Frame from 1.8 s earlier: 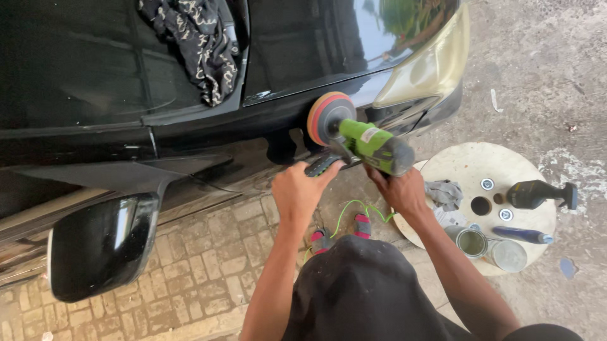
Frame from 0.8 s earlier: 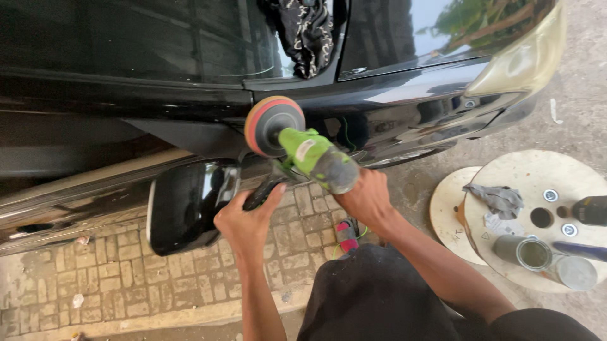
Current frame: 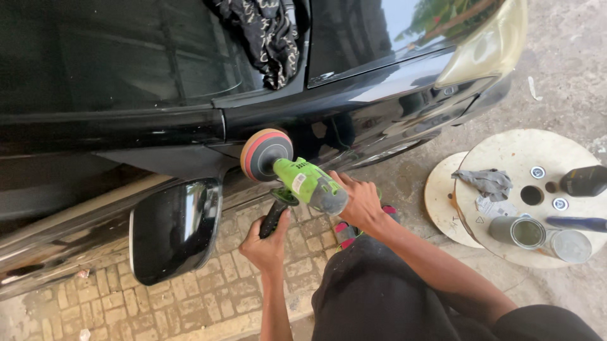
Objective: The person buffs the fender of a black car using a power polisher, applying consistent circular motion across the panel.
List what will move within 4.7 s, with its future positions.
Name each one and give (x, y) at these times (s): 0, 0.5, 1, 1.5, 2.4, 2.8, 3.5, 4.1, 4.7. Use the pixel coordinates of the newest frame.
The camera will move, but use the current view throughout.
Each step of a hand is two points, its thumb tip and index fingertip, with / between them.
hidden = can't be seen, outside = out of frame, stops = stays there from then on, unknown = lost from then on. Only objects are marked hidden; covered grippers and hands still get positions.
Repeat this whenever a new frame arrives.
green power polisher: (297, 176) (381, 150) (455, 125) (356, 182) (361, 191) (362, 186) (347, 196) (338, 202) (347, 182)
left hand: (284, 211)/(270, 215) (366, 178)/(345, 180) (435, 147)/(410, 148) (339, 208)/(323, 213) (341, 214)/(321, 212) (344, 213)/(324, 211) (331, 222)/(311, 220) (321, 226)/(303, 225) (323, 209)/(308, 201)
right hand: (332, 198)/(331, 178) (391, 178)/(394, 168) (448, 146)/(450, 144) (369, 205)/(369, 182) (361, 213)/(364, 204) (361, 208)/(365, 196) (349, 216)/(351, 207) (347, 221)/(348, 205) (355, 201)/(355, 187)

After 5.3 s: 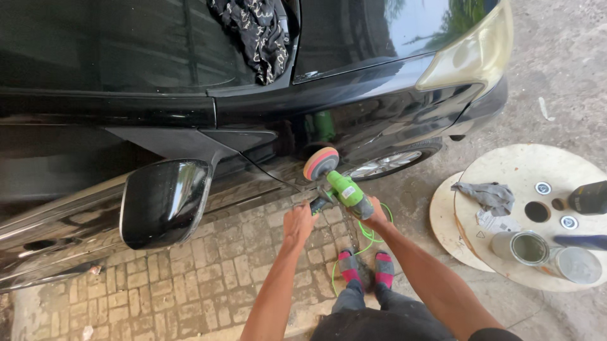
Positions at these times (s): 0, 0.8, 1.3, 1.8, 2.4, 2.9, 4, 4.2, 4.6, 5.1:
green power polisher: (343, 188) (375, 178) (380, 174) (393, 169) (398, 166) (410, 165) (321, 193) (305, 199) (283, 198) (284, 195)
left hand: (318, 215)/(306, 209) (343, 198)/(337, 193) (349, 195)/(342, 192) (364, 191)/(356, 187) (370, 186)/(362, 183) (381, 182)/(374, 181) (293, 220)/(281, 213) (278, 227)/(267, 223) (259, 228)/(248, 225) (263, 228)/(252, 226)
right hand: (346, 210)/(349, 201) (367, 205)/(371, 197) (370, 198)/(372, 191) (383, 194)/(386, 184) (387, 189)/(390, 181) (399, 188)/(402, 180) (319, 213)/(328, 206) (310, 219)/(321, 216) (298, 216)/(300, 201) (300, 214)/(305, 204)

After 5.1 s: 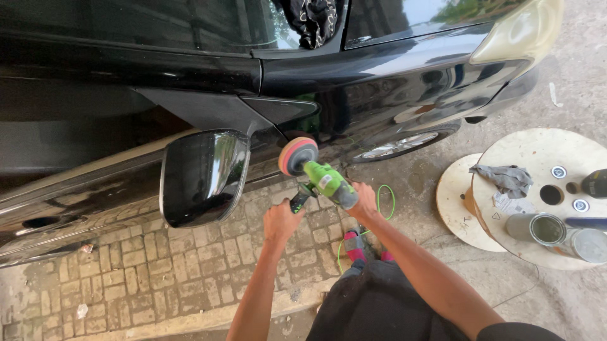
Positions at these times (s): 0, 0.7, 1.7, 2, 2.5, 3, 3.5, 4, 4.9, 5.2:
green power polisher: (322, 177) (348, 160) (355, 153) (384, 144) (432, 125) (397, 150) (315, 181) (339, 184) (357, 185) (336, 192)
left hand: (302, 210)/(289, 208) (323, 193)/(311, 192) (336, 190)/(320, 188) (360, 179)/(345, 178) (405, 158)/(388, 157) (370, 179)/(355, 176) (295, 211)/(282, 210) (314, 210)/(304, 206) (327, 206)/(317, 203) (311, 216)/(302, 212)
right hand: (340, 196)/(343, 187) (353, 185)/(369, 180) (366, 180)/(383, 170) (392, 170)/(408, 165) (432, 153)/(445, 146) (398, 175)/(413, 171) (335, 200)/(338, 192) (347, 205)/(357, 200) (352, 206)/(364, 199) (336, 213)/(344, 207)

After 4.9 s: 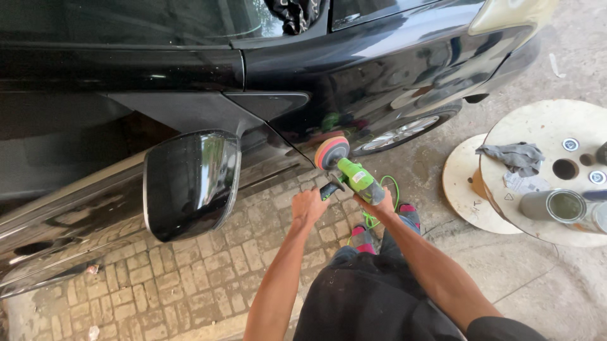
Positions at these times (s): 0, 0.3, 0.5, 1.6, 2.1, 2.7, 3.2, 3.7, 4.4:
green power polisher: (356, 175) (335, 184) (329, 187) (348, 170) (373, 161) (442, 127) (378, 141) (421, 128) (408, 126)
left hand: (328, 200)/(317, 197) (313, 211)/(303, 209) (308, 216)/(296, 213) (326, 199)/(312, 195) (347, 187)/(338, 185) (411, 150)/(400, 147) (355, 171)/(340, 167) (389, 158)/(375, 155) (379, 156)/(368, 153)
right hand: (353, 198)/(364, 189) (337, 206)/(345, 199) (332, 209)/(338, 201) (349, 192)/(356, 185) (374, 184)/(378, 176) (433, 152)/(439, 139) (381, 169)/(393, 164) (419, 153)/(424, 138) (402, 148)/(406, 135)

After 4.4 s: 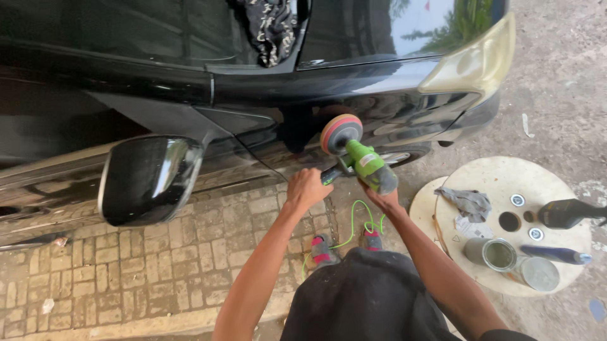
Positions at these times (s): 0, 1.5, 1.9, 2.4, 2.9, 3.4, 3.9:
green power polisher: (364, 160) (395, 156) (436, 147) (356, 157) (292, 164) (343, 157) (408, 144)
left hand: (329, 185)/(321, 180) (362, 180)/(350, 176) (400, 164)/(389, 159) (323, 188)/(312, 184) (266, 196)/(252, 197) (315, 189)/(303, 187) (373, 166)/(360, 162)
right hand: (358, 179)/(365, 167) (389, 175)/(395, 162) (420, 167)/(423, 159) (353, 176)/(359, 168) (298, 186)/(305, 176) (345, 179)/(349, 173) (397, 166)/(405, 154)

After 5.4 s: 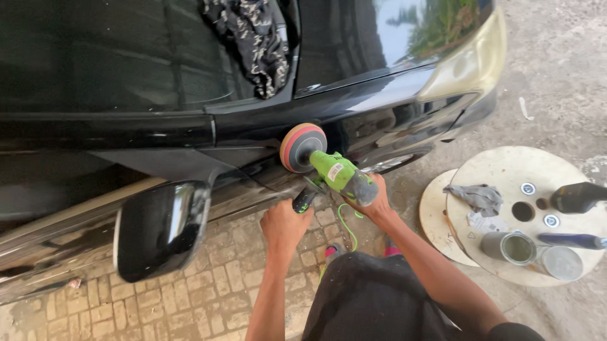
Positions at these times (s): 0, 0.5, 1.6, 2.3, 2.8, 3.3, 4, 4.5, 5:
green power polisher: (333, 170) (404, 150) (264, 175) (404, 131) (421, 120) (275, 155) (361, 119) (451, 97) (343, 102)
left hand: (309, 208)/(297, 210) (376, 180)/(359, 178) (246, 212)/(232, 214) (385, 157)/(361, 160) (401, 141)/(376, 148) (255, 194)/(238, 195) (344, 150)/(318, 156) (434, 113)/(405, 126) (321, 137)/(291, 163)
right hand: (341, 189)/(347, 183) (400, 171)/(406, 158) (287, 196)/(286, 176) (403, 153)/(407, 134) (416, 150)/(419, 138) (294, 183)/(300, 171) (370, 144)/(373, 119) (447, 125)/(447, 116) (355, 127)/(353, 105)

